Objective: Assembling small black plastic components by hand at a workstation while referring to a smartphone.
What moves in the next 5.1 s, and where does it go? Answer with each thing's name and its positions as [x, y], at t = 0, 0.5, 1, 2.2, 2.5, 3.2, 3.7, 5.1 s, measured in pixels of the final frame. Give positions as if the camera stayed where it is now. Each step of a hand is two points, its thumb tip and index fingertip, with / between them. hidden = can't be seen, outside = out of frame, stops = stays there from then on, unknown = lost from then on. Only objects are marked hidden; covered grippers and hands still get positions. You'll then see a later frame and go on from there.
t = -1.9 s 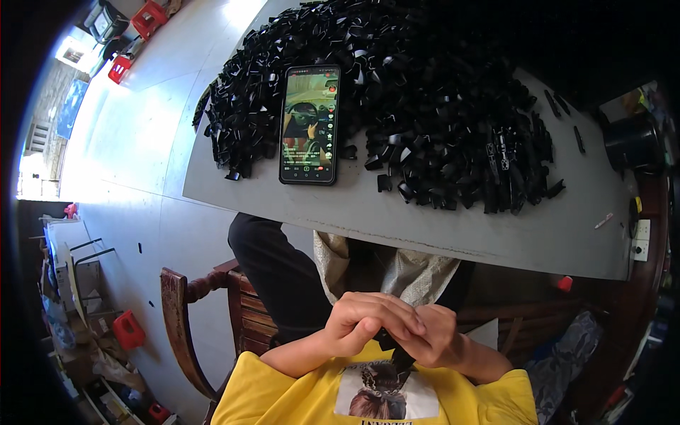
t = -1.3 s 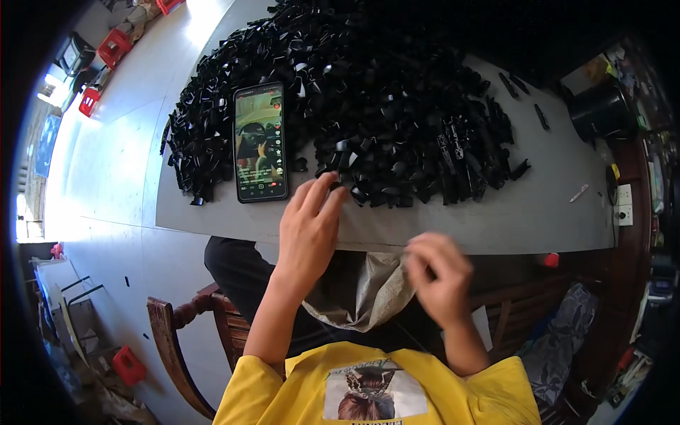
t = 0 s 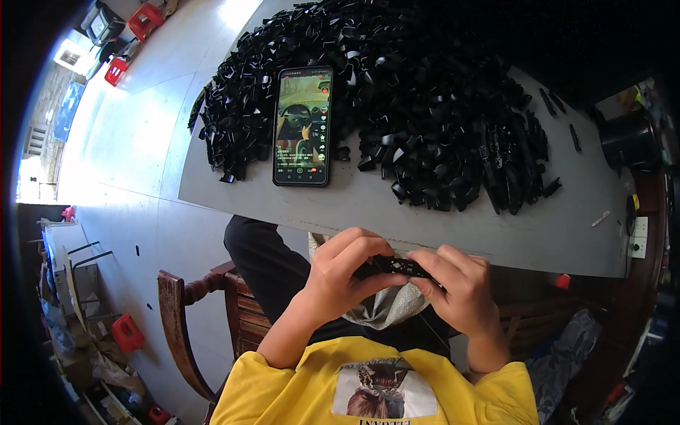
bunch of long black plastic clip parts: [407, 267] [450, 246] [482, 229] [520, 226] [525, 233] [442, 288] [407, 334] [456, 281]
small curved black plastic cap: hidden hidden hidden hidden [397, 206] [403, 263] hidden hidden
small curved black plastic cap: hidden hidden hidden hidden hidden [401, 199] [401, 199] [402, 254]
left hand: [401, 281]/[385, 249] [381, 294]/[425, 306] [390, 252]/[401, 240] [402, 191]/[406, 175] [400, 207]/[402, 195] [401, 277]/[409, 245] [403, 294]/[436, 309] [394, 268]/[393, 258]
right hand: [410, 279]/[414, 254] [386, 319]/[387, 300] [483, 235]/[487, 221] [508, 218]/[507, 222] [516, 225]/[519, 209] [428, 287]/[435, 257] [395, 323]/[391, 304] [438, 275]/[448, 253]

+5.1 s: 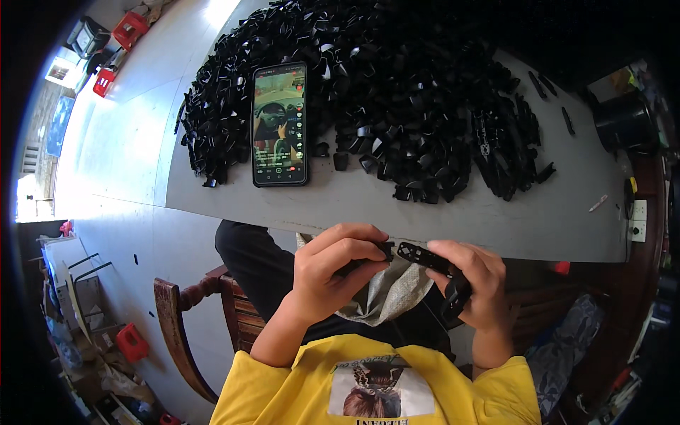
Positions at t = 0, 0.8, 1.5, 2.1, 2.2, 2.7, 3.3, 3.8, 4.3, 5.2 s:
bunch of long black plastic clip parts: [444, 276] [405, 341] [493, 194] [481, 222] [466, 245] [431, 279] [395, 344] [507, 181] [483, 183] [463, 268]
small curved black plastic cap: [402, 193] [402, 193] [393, 208] [385, 220] [382, 228] [388, 255] hidden hidden hidden hidden
small curved black plastic cap: [341, 160] [341, 160] [341, 160] [341, 160] [341, 160] [341, 160] [341, 160] hidden hidden [385, 248]
left hand: [380, 265]/[376, 255] [412, 318]/[426, 325] [398, 208]/[401, 197] [392, 231]/[387, 216] [384, 240]/[380, 228] [383, 269]/[383, 263] [394, 307]/[427, 313] [345, 177]/[343, 155] [369, 216]/[368, 208] [384, 263]/[382, 255]
right hand: [426, 270]/[433, 247] [393, 317]/[385, 309] [499, 200]/[503, 183] [491, 205]/[484, 193] [461, 226]/[470, 215] [429, 269]/[421, 244] [387, 315]/[384, 310] [505, 176]/[513, 163] [491, 160]/[474, 144] [454, 251]/[457, 232]

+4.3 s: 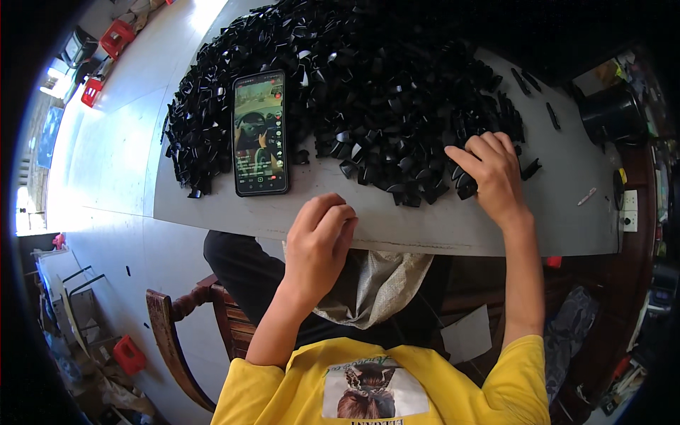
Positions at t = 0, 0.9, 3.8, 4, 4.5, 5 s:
bunch of long black plastic clip parts: [465, 183] [447, 269] hidden hidden hidden hidden
left hand: [350, 221]/[349, 213] [367, 268]/[364, 260] [362, 206]/[366, 186] [347, 208]/[352, 194] [231, 172]/[223, 145] [222, 175]/[224, 149]
right hand: [473, 160]/[454, 145] [437, 252]/[439, 233] [595, 403]/[606, 387] [595, 371]/[597, 349] [483, 200]/[475, 198] [476, 199]/[470, 198]

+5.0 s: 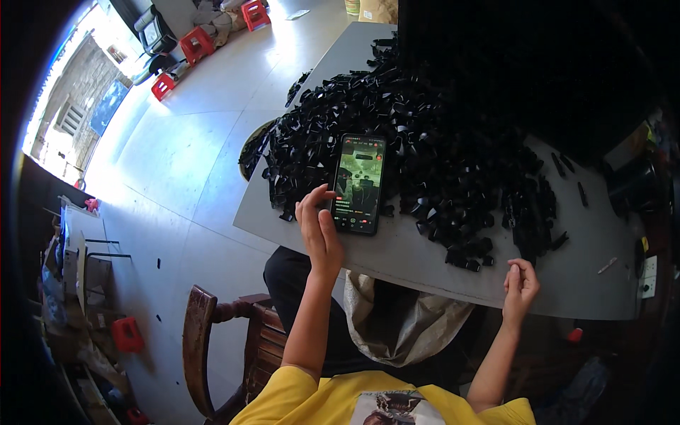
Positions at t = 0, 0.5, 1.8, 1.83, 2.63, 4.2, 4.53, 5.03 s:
left hand: [324, 207]/[324, 187] [322, 209]/[314, 177] [341, 175]/[335, 136] [344, 171]/[339, 134] [342, 144]/[357, 122] [299, 200]/[313, 168] [311, 197]/[319, 170] [315, 196]/[319, 166]

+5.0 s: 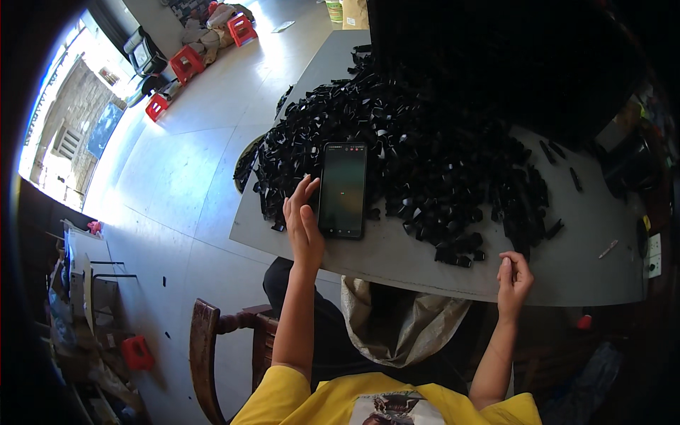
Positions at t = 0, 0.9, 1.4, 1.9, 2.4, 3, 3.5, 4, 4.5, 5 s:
left hand: [302, 205]/[305, 176] [304, 203]/[307, 177] [305, 204]/[307, 178] [306, 205]/[308, 178] [316, 208]/[315, 179] [317, 206]/[316, 176] [314, 205]/[312, 177] [315, 211]/[315, 181] [311, 204]/[308, 176] [324, 212]/[322, 191]
right hand: [505, 259]/[500, 257] [505, 258]/[500, 256] [505, 258]/[500, 256] [505, 258]/[500, 256] [506, 259]/[501, 257] [505, 259]/[501, 256] [504, 259]/[499, 257] [499, 208]/[505, 199] [507, 203]/[512, 196] [507, 270]/[513, 263]

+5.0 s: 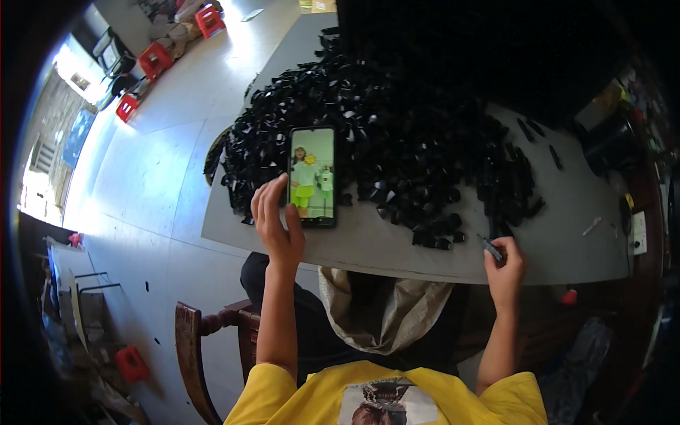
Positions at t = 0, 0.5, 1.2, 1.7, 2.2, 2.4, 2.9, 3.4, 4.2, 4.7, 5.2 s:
long black plastic clip part: [492, 250] [496, 252] [498, 252] [499, 252] [471, 277] [437, 290] [423, 295] hidden hidden hidden hidden
small curved black plastic cap: hidden hidden hidden hidden [405, 267] [403, 278] [400, 291] hidden hidden hidden hidden
left hand: [291, 204]/[288, 181] [362, 250]/[369, 239] [315, 229]/[322, 205] [397, 256]/[410, 241] [402, 276]/[404, 269] [398, 289]/[402, 281] [396, 303]/[398, 295] [408, 311]/[427, 313] [333, 165]/[323, 164] [271, 182]/[281, 190] [273, 203]/[283, 207]
right hand: [488, 251]/[494, 243] [492, 251]/[495, 244] [496, 250]/[495, 244] [497, 250]/[494, 242] [463, 277]/[469, 263] [431, 296]/[437, 275] [422, 304]/[423, 282] [387, 336]/[386, 319] [471, 260]/[479, 251] stops

